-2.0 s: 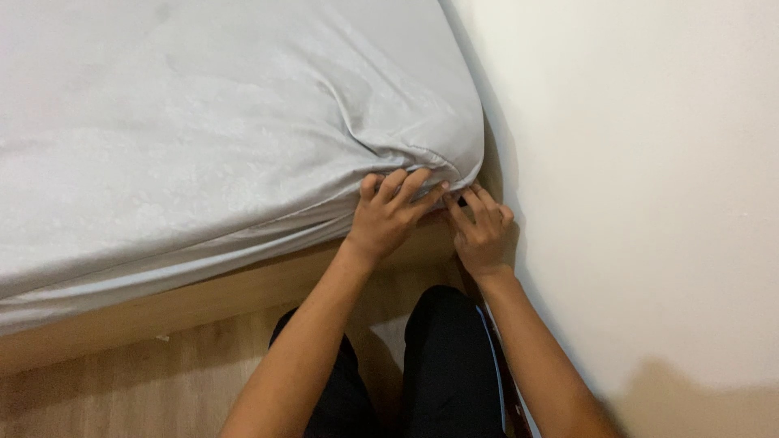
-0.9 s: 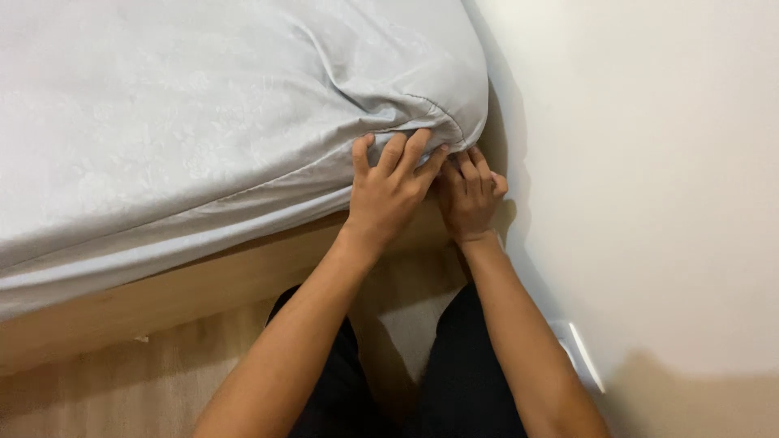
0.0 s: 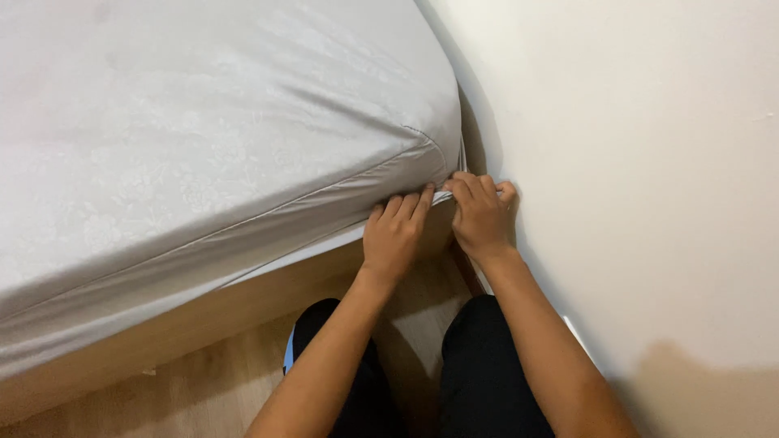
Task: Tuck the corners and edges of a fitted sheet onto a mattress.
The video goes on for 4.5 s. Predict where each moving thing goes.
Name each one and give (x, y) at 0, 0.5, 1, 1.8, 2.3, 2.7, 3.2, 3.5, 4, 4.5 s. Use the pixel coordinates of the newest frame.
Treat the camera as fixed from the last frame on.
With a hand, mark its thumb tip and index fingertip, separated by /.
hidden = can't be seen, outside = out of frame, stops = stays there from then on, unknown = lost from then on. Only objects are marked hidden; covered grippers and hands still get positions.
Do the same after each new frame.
light gray fitted sheet: (222, 140) (215, 140) (170, 132) (180, 120) (194, 128) (176, 140) (192, 145) (165, 143) (156, 150) (169, 157)
left hand: (417, 214)/(430, 182) (426, 224)/(435, 200) (401, 162)/(409, 141) (416, 176)/(418, 152) (424, 182)/(421, 136) (435, 194)/(460, 156) (408, 172)/(413, 153) (409, 170)/(414, 163) (368, 200)/(370, 179) (357, 190)/(355, 156)
right hand: (463, 190)/(448, 186) (461, 209)/(450, 199) (457, 177)/(466, 163) (448, 178)/(465, 179) (467, 187)/(468, 183) (461, 208)/(462, 189) (430, 179)/(463, 179) (434, 172)/(449, 188) (409, 198)/(444, 191) (381, 207)/(385, 187)

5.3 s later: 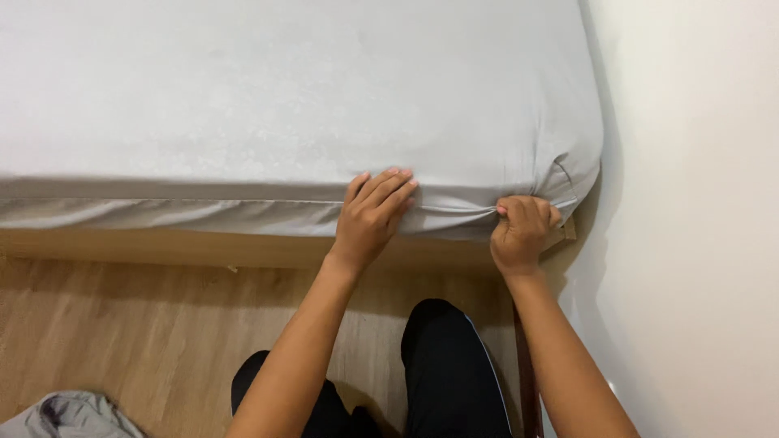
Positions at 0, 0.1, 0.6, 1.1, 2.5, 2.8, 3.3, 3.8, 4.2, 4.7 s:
light gray fitted sheet: (302, 114) (307, 116) (320, 109) (374, 104) (300, 120) (286, 122) (275, 127) (257, 131) (263, 134) (276, 123)
left hand: (411, 199)/(414, 180) (405, 196)/(417, 183) (515, 189)/(539, 162) (529, 178)/(562, 153) (425, 192)/(431, 167) (402, 184)/(406, 174) (398, 177)/(397, 176) (359, 198)/(360, 190) (337, 187)/(339, 177) (338, 185)/(340, 184)
right hand: (508, 206)/(499, 209) (504, 201)/(499, 206) (546, 205)/(568, 190) (548, 197)/(562, 195) (450, 214)/(463, 184) (434, 189)/(432, 171) (431, 185)/(435, 173) (428, 191)/(428, 186) (423, 186)/(424, 182) (437, 202)/(438, 199)

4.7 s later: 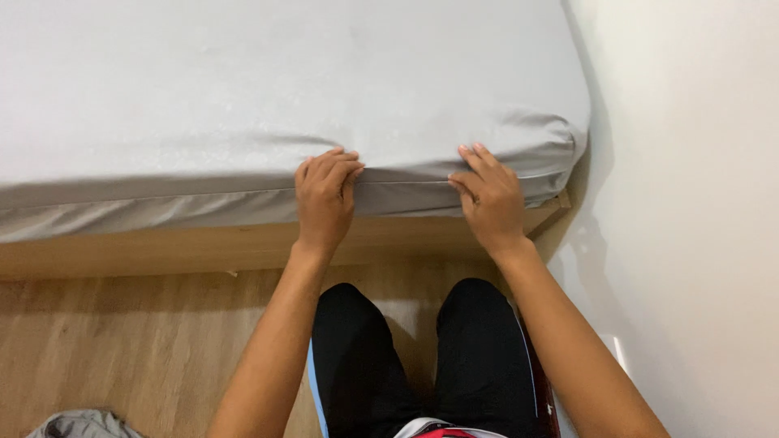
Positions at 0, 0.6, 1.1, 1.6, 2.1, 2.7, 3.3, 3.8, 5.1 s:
light gray fitted sheet: (292, 109) (326, 120) (331, 120) (290, 130) (280, 127) (316, 117) (358, 118) (353, 121) (389, 107)
left hand: (358, 169)/(359, 168) (421, 169)/(438, 144) (431, 181)/(440, 151) (376, 199)/(375, 180) (362, 195)/(372, 188) (411, 217)/(419, 205) (480, 215)/(497, 195) (480, 219)/(492, 206) (549, 170)/(589, 144)
right hand: (456, 180)/(457, 177) (475, 173)/(469, 171) (478, 179)/(474, 178) (422, 198)/(428, 155) (416, 213)/(417, 156) (487, 223)/(487, 200) (530, 206)/(518, 202) (523, 216)/(512, 208) (565, 183)/(573, 184)

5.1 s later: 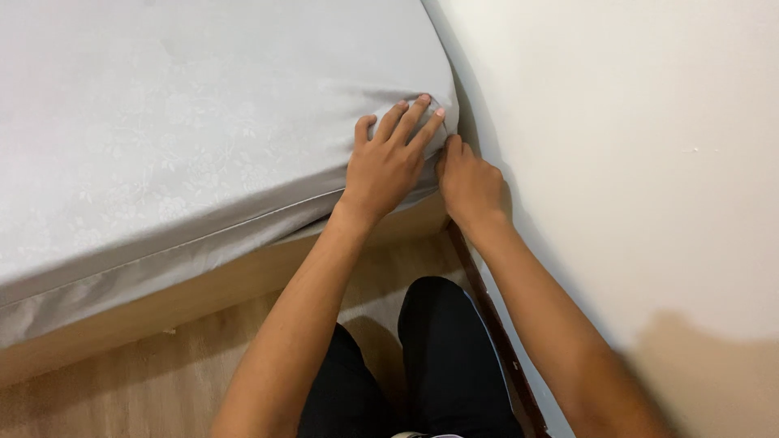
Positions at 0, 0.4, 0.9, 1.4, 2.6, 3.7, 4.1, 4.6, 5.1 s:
light gray fitted sheet: (217, 122) (214, 124) (183, 115) (123, 137) (65, 146) (19, 164) (26, 175) (51, 183) (97, 150)
left hand: (415, 148)/(440, 112) (418, 153)/(431, 112) (428, 169)/(447, 136) (393, 171)/(407, 130) (253, 169)/(243, 141) (251, 195)/(255, 197) (176, 229)/(168, 207) (183, 228)/(187, 224) (290, 216)/(283, 192)
right hand: (444, 154)/(454, 153) (441, 165)/(450, 154) (443, 175)/(450, 168) (409, 174)/(419, 138) (307, 176)/(306, 144) (306, 172)/(313, 171) (245, 224)/(240, 188) (277, 200)/(250, 192) (356, 212)/(352, 196)

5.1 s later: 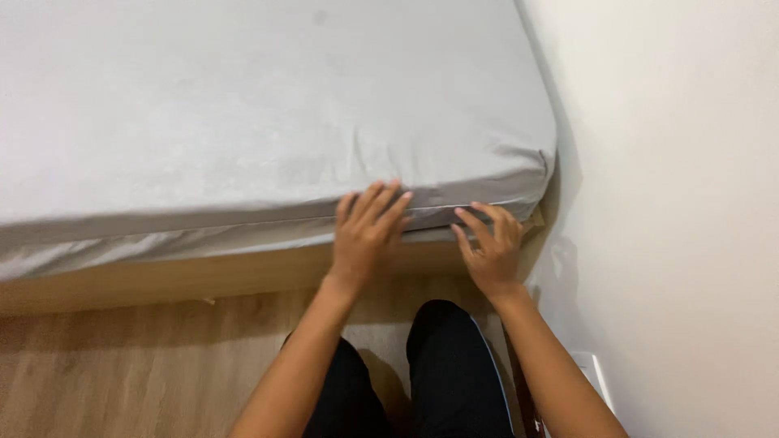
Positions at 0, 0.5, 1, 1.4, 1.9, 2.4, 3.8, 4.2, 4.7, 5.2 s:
light gray fitted sheet: (270, 124) (328, 130) (317, 131) (309, 133) (301, 129) (307, 145) (305, 184) (299, 183) (290, 192) (292, 204)
left hand: (403, 218)/(405, 195) (452, 198)/(457, 172) (452, 203)/(453, 173) (452, 207)/(455, 176) (435, 204)/(446, 175) (397, 216)/(401, 206) (374, 216)/(381, 210) (380, 225)/(382, 222) (364, 231)/(367, 227) (300, 246)/(308, 235)
right hand: (456, 229)/(459, 214) (491, 207)/(495, 195) (489, 199)/(488, 202) (491, 202)/(486, 206) (486, 203)/(481, 206) (478, 211)/(470, 209) (418, 212)/(412, 214) (418, 214)/(413, 219) (414, 217)/(410, 218) (359, 233)/(359, 225)

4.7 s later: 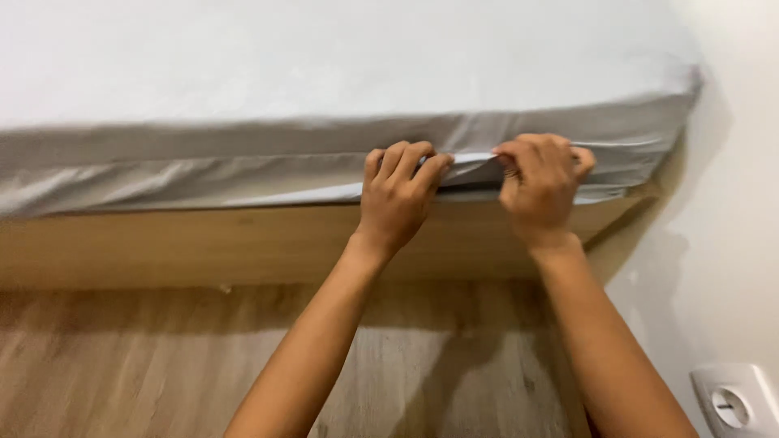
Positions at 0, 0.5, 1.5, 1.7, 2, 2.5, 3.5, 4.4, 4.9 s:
light gray fitted sheet: (338, 102) (340, 119) (323, 114) (320, 112) (318, 111) (313, 98) (294, 106) (346, 110) (350, 117)
left hand: (438, 167)/(443, 159) (344, 184)/(358, 166) (361, 169)/(361, 150) (351, 166)/(359, 149) (349, 162)/(360, 152) (352, 169)/(363, 168) (350, 202)/(363, 191) (424, 216)/(434, 201) (415, 230)/(418, 211)
right hand: (507, 154)/(503, 153) (425, 177)/(429, 160) (410, 177)/(411, 152) (407, 173)/(407, 155) (417, 160)/(407, 163) (431, 160)/(407, 159) (412, 203)/(399, 195) (476, 208)/(461, 206) (467, 224)/(454, 222)

